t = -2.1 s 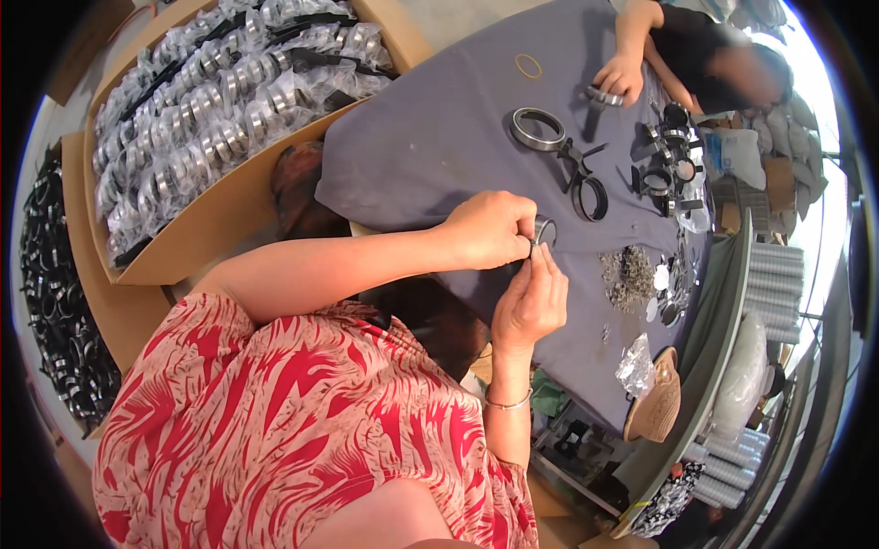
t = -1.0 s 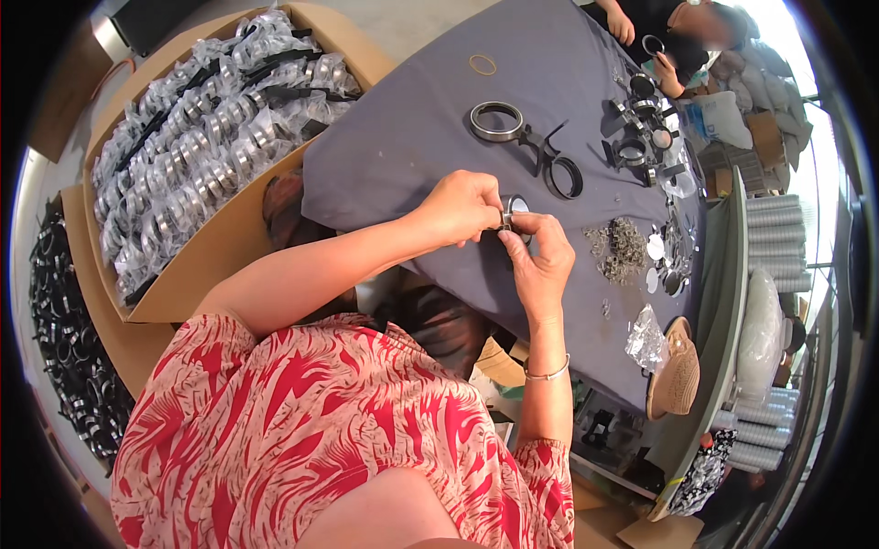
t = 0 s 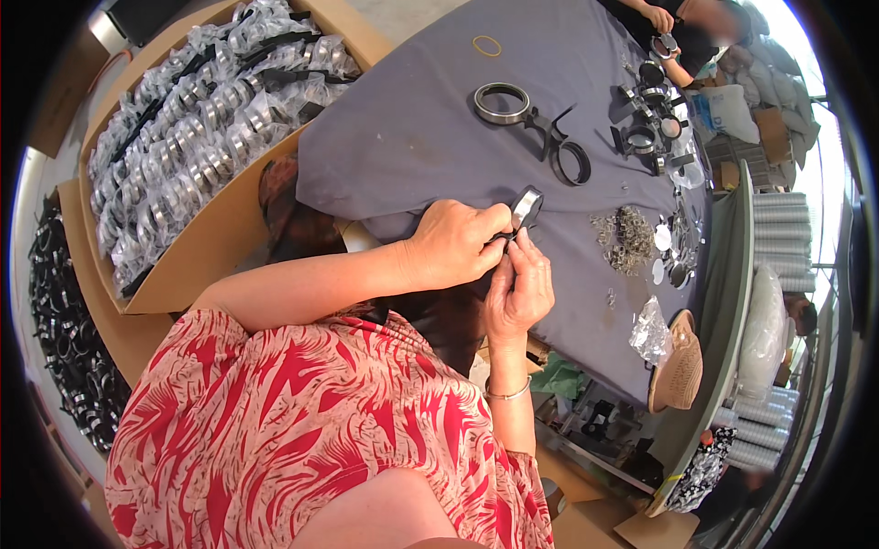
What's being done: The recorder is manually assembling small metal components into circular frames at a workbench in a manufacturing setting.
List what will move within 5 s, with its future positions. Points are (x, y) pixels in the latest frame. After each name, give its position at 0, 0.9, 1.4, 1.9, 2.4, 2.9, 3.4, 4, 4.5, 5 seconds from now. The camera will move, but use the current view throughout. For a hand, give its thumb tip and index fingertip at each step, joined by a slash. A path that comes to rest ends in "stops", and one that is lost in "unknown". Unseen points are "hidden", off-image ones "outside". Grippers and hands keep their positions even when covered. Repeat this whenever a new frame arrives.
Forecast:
black cup-holder ring with silver band and tab: (526, 210) (514, 192) (513, 196) (511, 191) (510, 186) (514, 188) (508, 178) (511, 178) (503, 179) (501, 183)
round shiny metal lid: (533, 210) (520, 188) (520, 188) (518, 184) (517, 179) (532, 190) (513, 172) (552, 169) (517, 176) (514, 180)
left hand: (501, 238)/(499, 227) (498, 204)/(492, 202) (501, 199)/(493, 197) unknown
right hand: (508, 250)/(514, 242) (509, 220)/(523, 212) (516, 210)/(524, 204) (537, 239)/(541, 233) (514, 197)/(519, 187) (558, 237)/(565, 236) (519, 178)/(526, 171) (553, 181)/(556, 176) (522, 189)/(526, 186) (518, 195)/(521, 190)

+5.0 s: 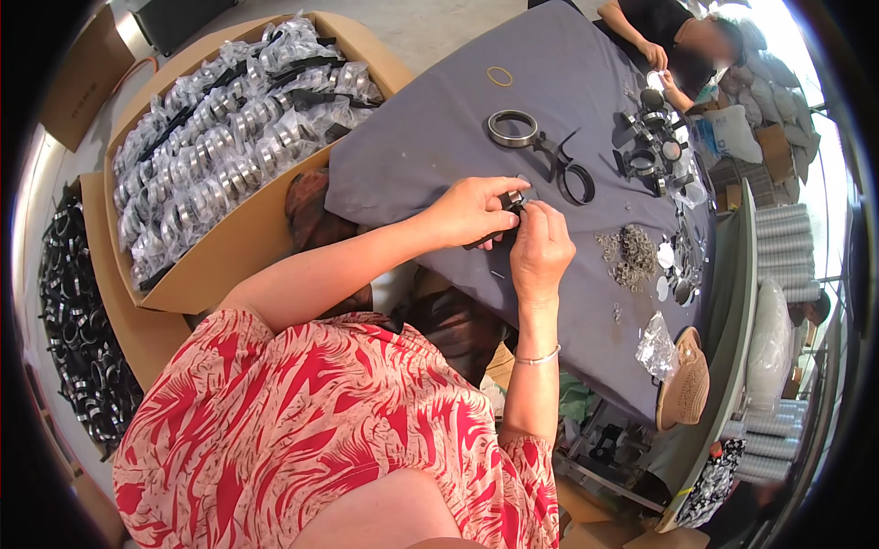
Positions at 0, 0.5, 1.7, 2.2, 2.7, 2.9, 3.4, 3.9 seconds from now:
left hand: (513, 218)/(526, 186) (510, 218)/(517, 169) (511, 214)/(520, 203) (509, 207)/(519, 200) (507, 204)/(517, 199) (510, 205)/(520, 199) stops
right hand: (528, 213)/(531, 207) (527, 210)/(529, 204) (527, 218)/(532, 212) (503, 279)/(507, 272) (568, 269)/(575, 262) (565, 268)/(571, 266) (528, 224)/(536, 221) (525, 221)/(532, 222)

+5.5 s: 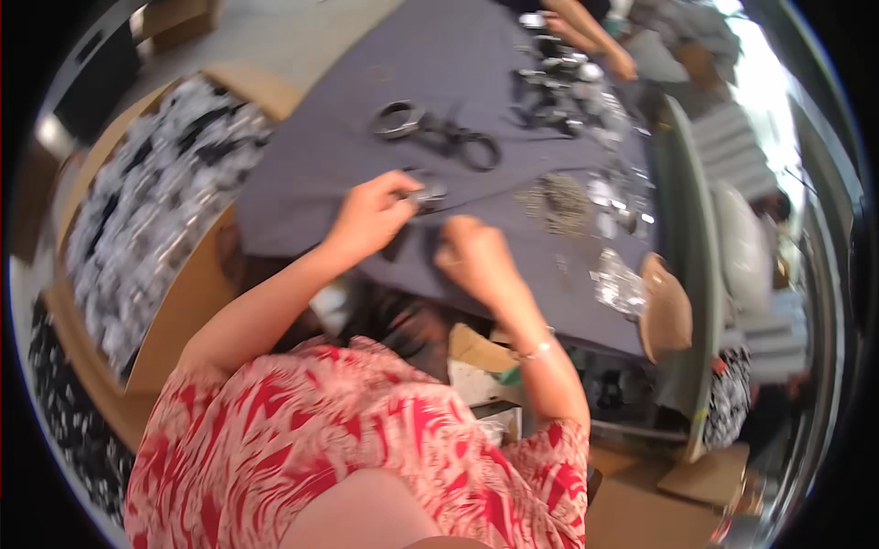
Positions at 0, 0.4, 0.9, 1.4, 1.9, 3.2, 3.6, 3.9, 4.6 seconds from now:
black cup-holder ring with silver band and tab: (424, 194) (418, 188) (412, 188) (412, 190) (412, 190) (407, 190) (400, 187) (404, 186) (413, 188)
round shiny metal lid: (429, 184) (421, 181) (415, 179) (416, 178) (415, 179) (411, 179) (407, 176) (409, 176) (418, 181)
right hand: (440, 243)/(443, 237) (432, 217)/(433, 211) (433, 199)/(434, 194) (428, 200)/(432, 188) (427, 199)/(434, 183) (418, 200)/(419, 187) (413, 201)/(416, 186) (411, 201)/(413, 184) (437, 196)/(436, 183)

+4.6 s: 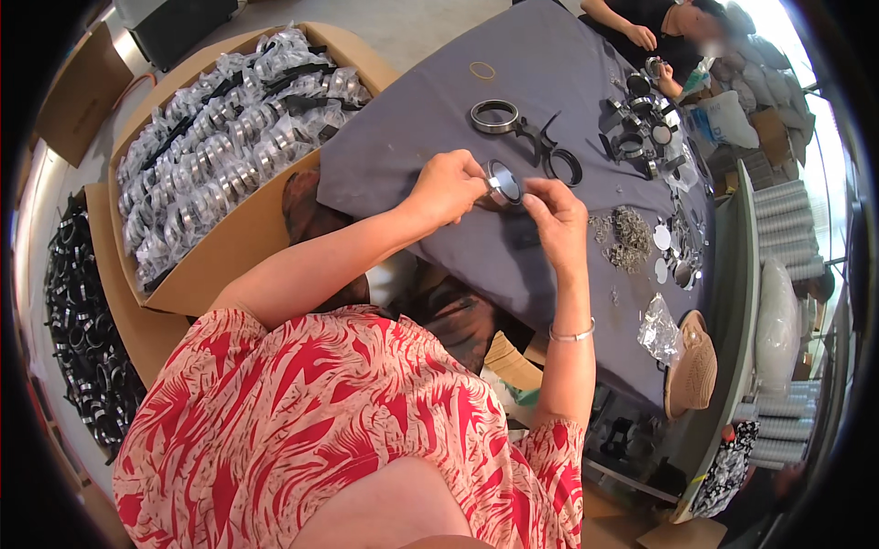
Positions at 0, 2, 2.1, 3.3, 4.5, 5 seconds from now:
black cup-holder ring with silver band and tab: (501, 185) (584, 98) (589, 93) (583, 102) stops
black cup-holder ring with silver band and tab: (562, 166) (562, 166) (562, 166) (608, 151) (506, 188) (504, 190)
left hand: (487, 185)/(478, 184) (570, 90)/(563, 88) (573, 87)/(565, 82) (579, 163)/(575, 160) (489, 227)/(506, 191) (491, 227)/(505, 191)
right hand: (520, 200)/(522, 188) (559, 245)/(567, 242) (558, 245)/(567, 241) (560, 237)/(573, 232) (670, 260)/(674, 258) (676, 257)/(674, 256)

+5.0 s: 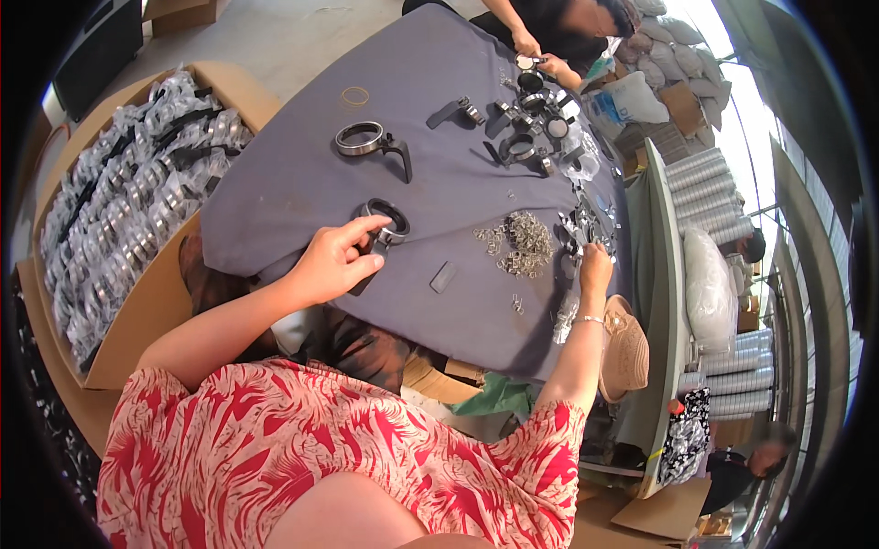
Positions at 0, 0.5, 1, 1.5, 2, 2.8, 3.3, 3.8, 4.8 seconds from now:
round shiny metal lid: hidden (461, 222) (393, 213) (393, 216) (389, 215) (389, 220) (394, 218) (394, 221) (386, 216)
left hand: (377, 262)/(387, 222) (387, 258)/(386, 199) (386, 260)/(388, 205) (385, 262)/(394, 213) (376, 237)/(384, 224) (375, 237)/(384, 229) (379, 236)/(386, 229) (382, 237)/(390, 228) (373, 243)/(380, 229)
right hand: (588, 249)/(586, 249) (475, 231)/(479, 224) (406, 231)/(404, 224) (397, 236)/(399, 231) (409, 249)/(416, 243) (510, 246)/(517, 242) (505, 248)/(509, 240) (445, 248)/(444, 246) (387, 241)/(393, 238)

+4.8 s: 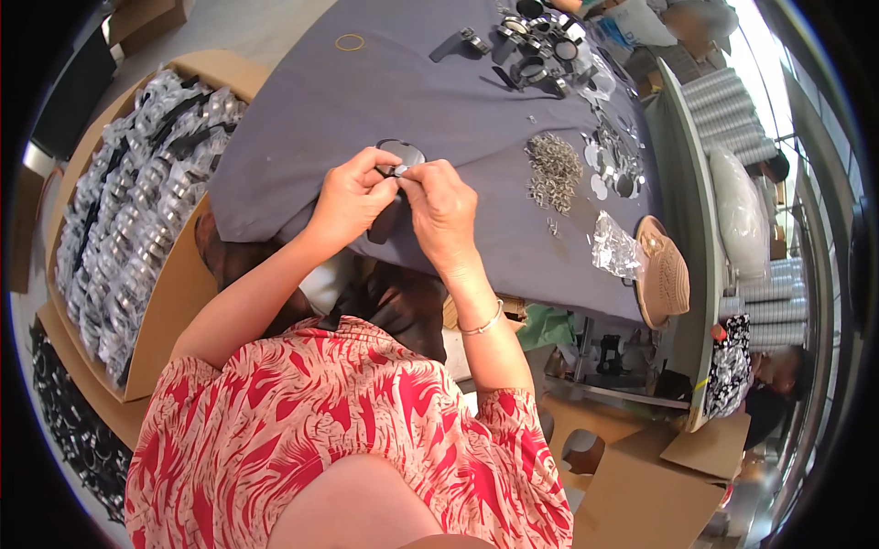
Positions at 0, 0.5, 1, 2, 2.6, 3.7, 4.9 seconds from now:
right hand: (405, 178)/(411, 174) (555, 201)/(556, 197) (598, 232)/(599, 235) (408, 214)/(404, 185) (429, 182)/(426, 180) (410, 174)/(408, 185) (404, 177)/(413, 174)

